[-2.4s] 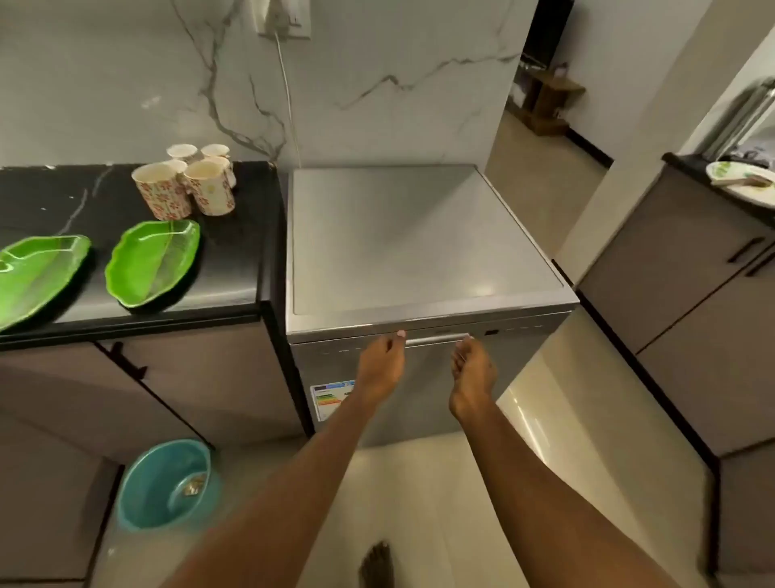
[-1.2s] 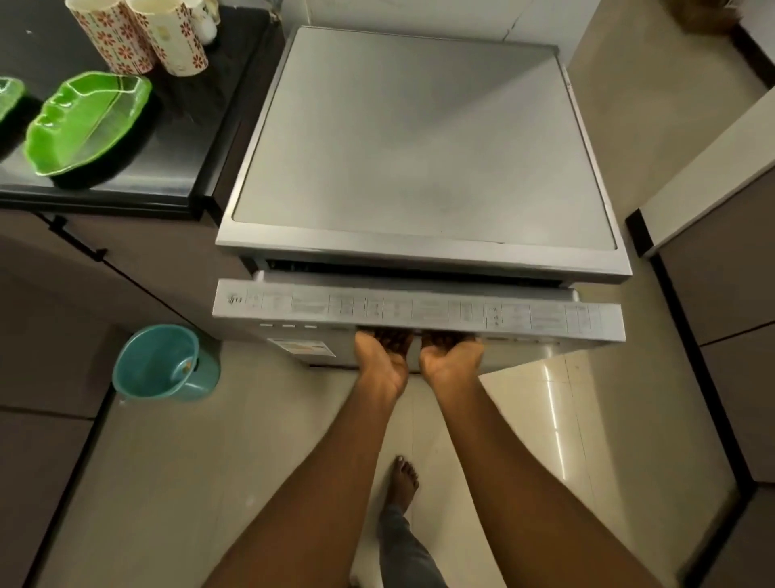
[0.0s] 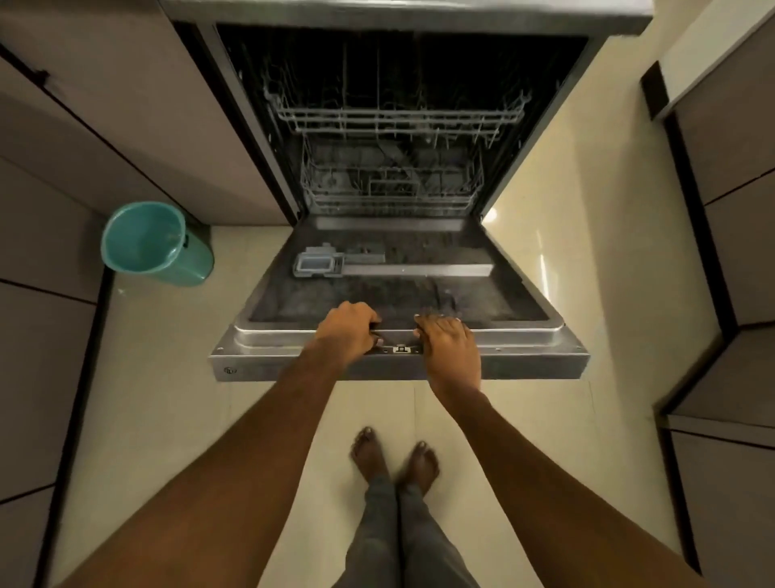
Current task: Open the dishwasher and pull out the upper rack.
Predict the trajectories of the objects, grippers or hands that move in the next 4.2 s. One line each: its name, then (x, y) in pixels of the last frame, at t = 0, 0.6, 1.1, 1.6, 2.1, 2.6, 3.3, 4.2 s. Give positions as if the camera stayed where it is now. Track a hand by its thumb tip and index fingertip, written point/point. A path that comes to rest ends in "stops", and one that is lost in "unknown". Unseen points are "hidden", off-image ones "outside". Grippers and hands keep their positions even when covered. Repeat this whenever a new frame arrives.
stainless steel dishwasher door: (397, 281) (391, 317) stops
upper wire dishwasher rack: (394, 85) (394, 85) (394, 85) (394, 85) (394, 85) (394, 85) (384, 73) (385, 139)
left hand: (379, 339)/(378, 321) (378, 419)/(373, 413) (373, 424)/(374, 407) (375, 409)/(370, 392) (349, 391)/(337, 363) (305, 250)/(291, 214) (336, 127)/(333, 98) (321, 224)/(331, 222)
right hand: (420, 333)/(420, 317) (413, 425)/(408, 407) (412, 427)/(402, 405) (410, 401)/(410, 388) (403, 369)/(401, 349) (362, 255)/(364, 233) (389, 118)/(398, 96) (397, 225)/(397, 227)

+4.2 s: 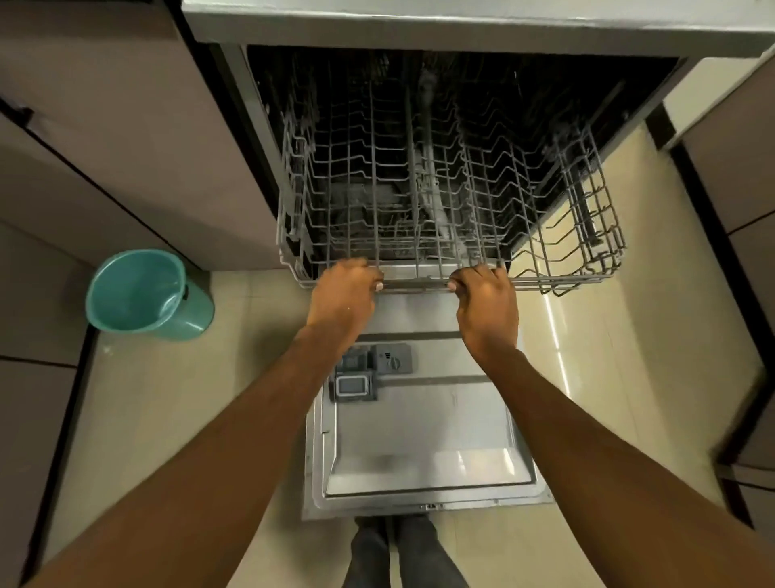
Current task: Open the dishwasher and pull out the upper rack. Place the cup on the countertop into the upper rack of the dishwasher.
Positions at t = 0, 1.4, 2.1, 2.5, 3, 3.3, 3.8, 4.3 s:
upper wire dishwasher rack: (438, 182) (465, 253) stops
left hand: (367, 282)/(377, 278) (258, 419)/(229, 333) unknown
right hand: (458, 280)/(455, 283) (416, 401)/(424, 362) outside outside outside outside outside outside

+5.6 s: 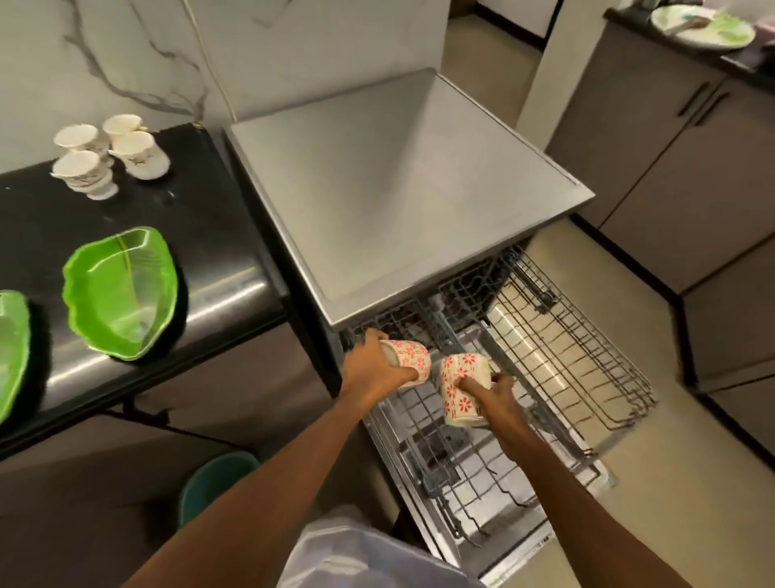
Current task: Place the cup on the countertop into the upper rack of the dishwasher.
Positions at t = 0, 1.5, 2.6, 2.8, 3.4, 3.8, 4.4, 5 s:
red floral mug: (406, 361) (386, 341) stops
red floral mug: (465, 388) (408, 378) stops
small white patterned teacup: (85, 173) (85, 173) (85, 173) (85, 173) (95, 176) (104, 178) (170, 252) (293, 361)
small white patterned teacup: (140, 155) (140, 155) (140, 155) (140, 155) (143, 152) (164, 153) (246, 216) (401, 361)
left hand: (422, 372)/(386, 338) (388, 374)/(389, 348) (127, 176)/(109, 170) (87, 154)/(58, 147) (98, 164)/(60, 150) (111, 167)/(61, 154) (183, 255)/(127, 237) (311, 389)/(268, 358)
right hand: (458, 386)/(481, 376) (422, 398)/(427, 354) (200, 182)/(196, 157) (160, 167)/(160, 142) (121, 163)/(142, 138) (132, 165)/(162, 136) (214, 237)/(249, 191) (378, 384)/(416, 348)

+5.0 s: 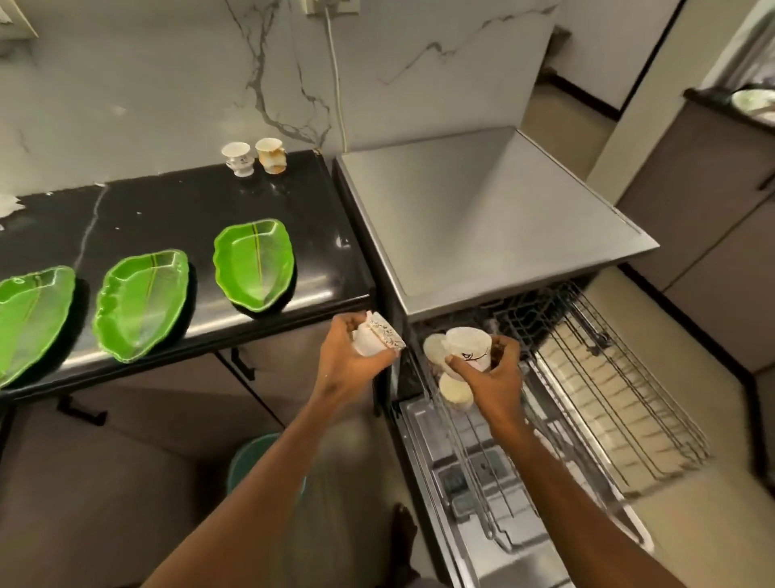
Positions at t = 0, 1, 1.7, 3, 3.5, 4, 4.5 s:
small white patterned teacup: (377, 336) (480, 426) (471, 436) hidden hidden hidden hidden
small white patterned teacup: (467, 349) (500, 462) (484, 468) hidden hidden hidden hidden
left hand: (396, 353)/(366, 323) (473, 427)/(497, 411) (465, 435)/(479, 416) (305, 268)/(302, 253) (258, 204)/(249, 191) (246, 149)/(218, 141) (252, 153)/(228, 143)
right hand: (448, 361)/(483, 339) (493, 479)/(509, 438) (483, 493)/(488, 449) (363, 250)/(359, 241) (300, 195)/(301, 186) (268, 160)/(280, 142) (263, 154)/(277, 142)

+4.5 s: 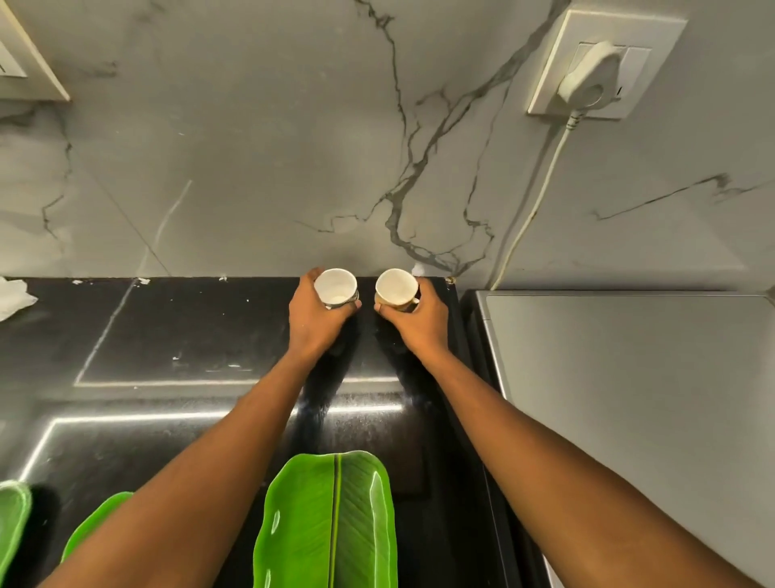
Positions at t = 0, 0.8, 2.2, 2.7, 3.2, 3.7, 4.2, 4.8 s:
small white footed teacup: (335, 290) outside hidden outside outside outside outside outside
small orange and white teacup: (396, 290) (454, 511) outside outside outside outside outside outside
left hand: (361, 302)/(328, 274) outside/(305, 544) unknown
right hand: (376, 305)/(402, 283) outside/(469, 582) unknown

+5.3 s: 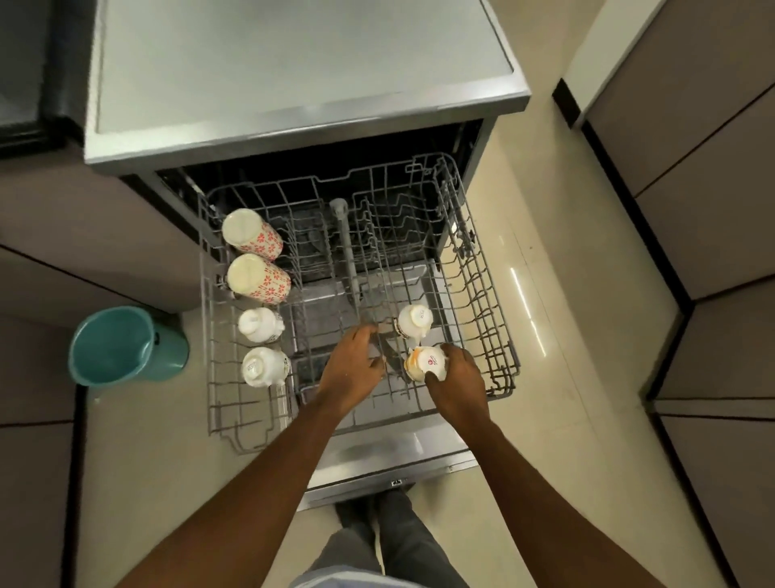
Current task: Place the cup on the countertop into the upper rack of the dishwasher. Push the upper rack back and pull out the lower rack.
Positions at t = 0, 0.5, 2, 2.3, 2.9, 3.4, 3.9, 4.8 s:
upper wire dishwasher rack: (354, 291) (352, 297) (331, 190) (325, 166) (318, 159) (318, 159) hidden hidden
lower wire dishwasher rack: hidden hidden (333, 223) (333, 223) (333, 223) (334, 239) (333, 246) (347, 326)
small orange and white teacup: (425, 363) (382, 180) (382, 180) (382, 180) (382, 180) (382, 180) hidden hidden
left hand: (385, 356)/(380, 329) (352, 412)/(342, 411) (324, 273)/(314, 259) (323, 233)/(312, 217) (319, 249)/(312, 237) (322, 275)/(311, 251) (317, 287)/(313, 275) (334, 402)/(333, 400)
right hand: (425, 375)/(438, 348) (429, 408)/(431, 411) (377, 249)/(378, 248) (369, 207)/(367, 208) (368, 226)/(365, 227) (371, 262)/(374, 248) (378, 273)/(381, 262) (408, 381)/(405, 380)

